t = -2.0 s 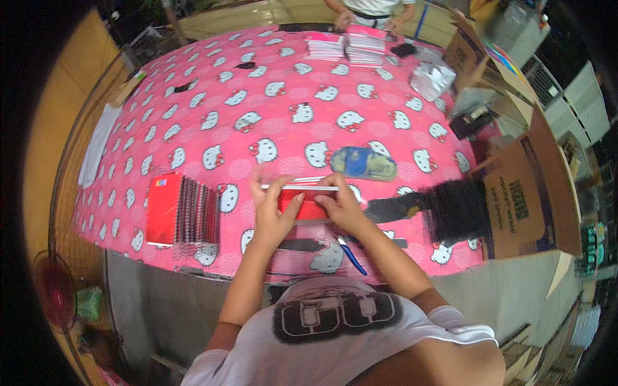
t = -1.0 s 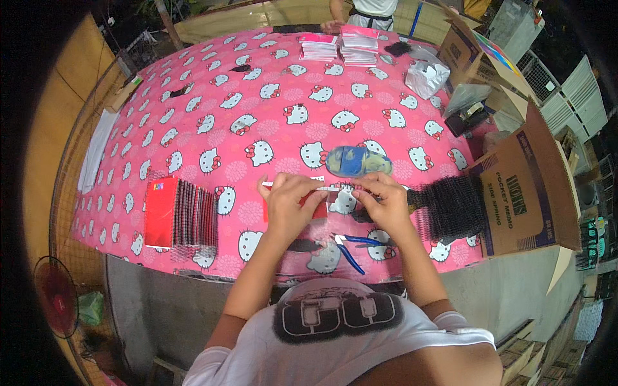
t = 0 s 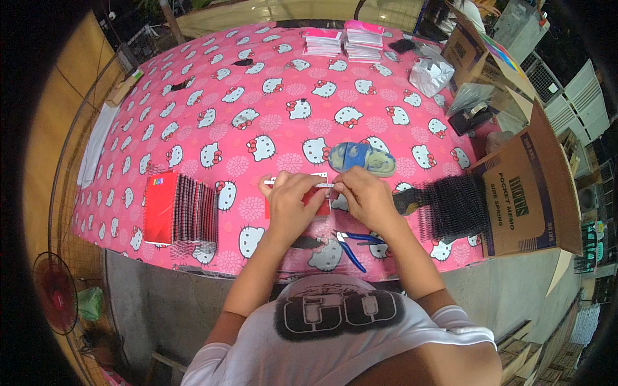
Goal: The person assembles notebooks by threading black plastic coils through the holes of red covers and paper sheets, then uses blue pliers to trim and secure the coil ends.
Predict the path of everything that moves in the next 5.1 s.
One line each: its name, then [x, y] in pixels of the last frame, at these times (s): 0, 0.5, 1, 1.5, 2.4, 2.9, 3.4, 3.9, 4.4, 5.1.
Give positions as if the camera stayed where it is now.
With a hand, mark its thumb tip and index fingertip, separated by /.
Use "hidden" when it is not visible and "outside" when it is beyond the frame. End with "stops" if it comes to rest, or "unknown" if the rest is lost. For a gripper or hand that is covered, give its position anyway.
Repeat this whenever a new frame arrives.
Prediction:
red notebook: [309, 189] [308, 191] [310, 187] [315, 186] [309, 180] [285, 165] [274, 185] [149, 206] [160, 202] [155, 206]
black plastic coil: [359, 186] [357, 187] [364, 189] [322, 182] [302, 166] [276, 166] [263, 190] [123, 204] [168, 206] [130, 217]
blue worn slipper: [362, 158] [362, 158] [398, 154] [353, 158] [359, 164] stops
blue-handled pliers: [352, 244] [352, 244] [352, 244] [352, 244] [351, 246] [308, 207] [305, 222] [350, 242] [352, 245] [354, 248]
left hand: [325, 189]/[322, 182] [323, 192]/[321, 183] [331, 191]/[321, 167] [303, 181]/[298, 163] [297, 173]/[288, 164] [285, 180]/[275, 183] [276, 196]/[267, 198] [127, 224]/[129, 233] [132, 224]/[142, 209] [113, 271]/[107, 250]
right hand: [338, 189]/[342, 179] [332, 187]/[338, 182] [372, 163]/[372, 145] [358, 175]/[351, 156] [350, 246]/[362, 223] [316, 219]/[321, 186] [310, 230]/[309, 204] [348, 249]/[352, 231] [171, 144]/[173, 153] [274, 212]/[264, 204]

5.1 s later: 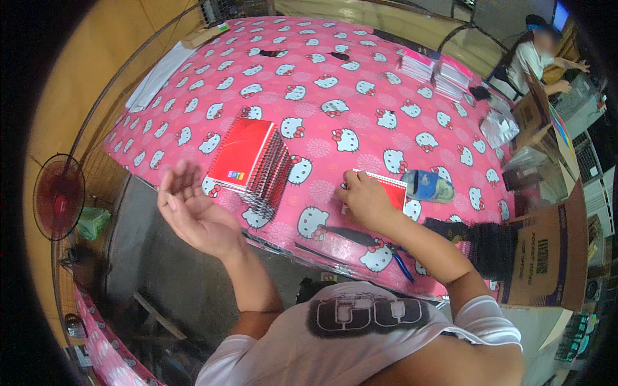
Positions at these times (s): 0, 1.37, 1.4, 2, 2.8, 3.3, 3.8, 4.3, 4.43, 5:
red notebook: [388, 193] [388, 193] [388, 193] [385, 187] [406, 190] [404, 189] [401, 191] stops
black plastic coil: hidden hidden hidden hidden hidden [471, 227] [438, 206] stops
left hand: [171, 196]/[172, 171] [343, 176]/[339, 174] [343, 177]/[339, 175] [354, 177]/[352, 158] [390, 186]/[389, 182] [394, 189]/[392, 185] [398, 194]/[393, 185] stops
right hand: [347, 201]/[340, 191] [360, 198]/[352, 190] [360, 199]/[352, 190] [376, 199]/[377, 175] [422, 204]/[426, 193] [472, 221]/[474, 217] [424, 199]/[426, 189] [414, 200]/[418, 194] [414, 197]/[419, 191] [409, 198]/[417, 190]

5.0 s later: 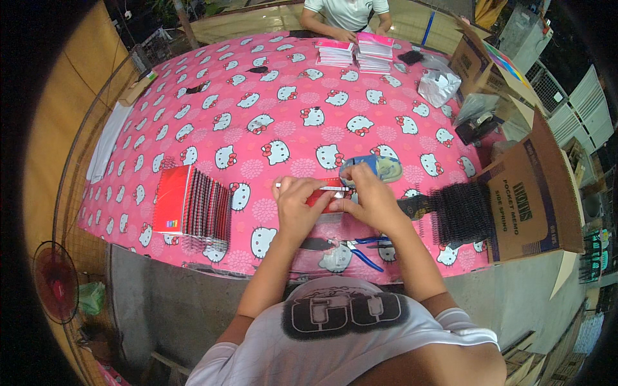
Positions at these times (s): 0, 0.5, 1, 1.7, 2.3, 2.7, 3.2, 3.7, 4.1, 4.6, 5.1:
red notebook: [315, 194] [315, 194] [324, 188] [325, 188] [318, 184] [321, 181] [329, 180] [332, 182] [321, 186] [316, 192] [313, 192]
black plastic coil: [372, 191] [370, 191] [365, 186] [342, 183] [337, 176] [340, 174] [349, 171] [344, 163] [331, 178] [323, 185] [315, 181]
blue worn slipper: [371, 169] [371, 169] [380, 148] [366, 155] [346, 156] [345, 154] [361, 149] [363, 158] stops
left hand: [329, 194]/[324, 185] [328, 195]/[323, 184] [342, 191]/[331, 175] [314, 184]/[306, 167] [302, 179]/[298, 166] [307, 176]/[303, 164] [313, 170]/[308, 161] [317, 171]/[314, 160] [322, 183]/[318, 174] [320, 188]/[311, 172] [307, 190]/[303, 173]
right hand: [341, 192]/[348, 181] [338, 191]/[344, 185] [384, 164]/[390, 150] [360, 169]/[358, 151] [355, 176]/[351, 155] [353, 174]/[346, 154] [359, 166]/[357, 142] [361, 161]/[360, 144] [336, 178]/[337, 170] [328, 208]/[336, 192] [323, 202]/[329, 188]

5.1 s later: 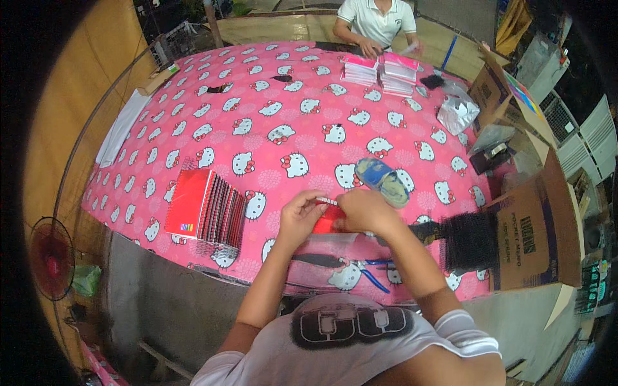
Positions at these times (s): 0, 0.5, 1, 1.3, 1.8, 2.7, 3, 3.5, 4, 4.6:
red notebook: [330, 212] [328, 217] [345, 204] [344, 206] [340, 197] [336, 204] [241, 208] [216, 235] [184, 206] [179, 209]
black plastic coil: [333, 202] [331, 210] [345, 189] [344, 188] [341, 181] [340, 202] [224, 183] [213, 199] [207, 210] [196, 211]
blue-handled pliers: [372, 271] [372, 271] [368, 276] [371, 267] [371, 273] [349, 246] [359, 262] [367, 284] stops
left hand: [324, 210]/[322, 193] [321, 215]/[320, 202] [321, 191]/[320, 187] [322, 189]/[320, 185] [323, 187]/[318, 191] [330, 218]/[326, 216] [206, 207]/[196, 217] [221, 242]/[212, 229] [158, 225]/[170, 214] [245, 212]/[248, 196]
right hand: [339, 224]/[347, 210] [338, 229]/[341, 209] [360, 288]/[366, 261] [369, 283]/[368, 262] [378, 269]/[381, 257] [365, 249]/[352, 242] [355, 272]/[360, 254] [253, 250]/[218, 227] [197, 181]/[196, 167] [314, 236]/[305, 229]

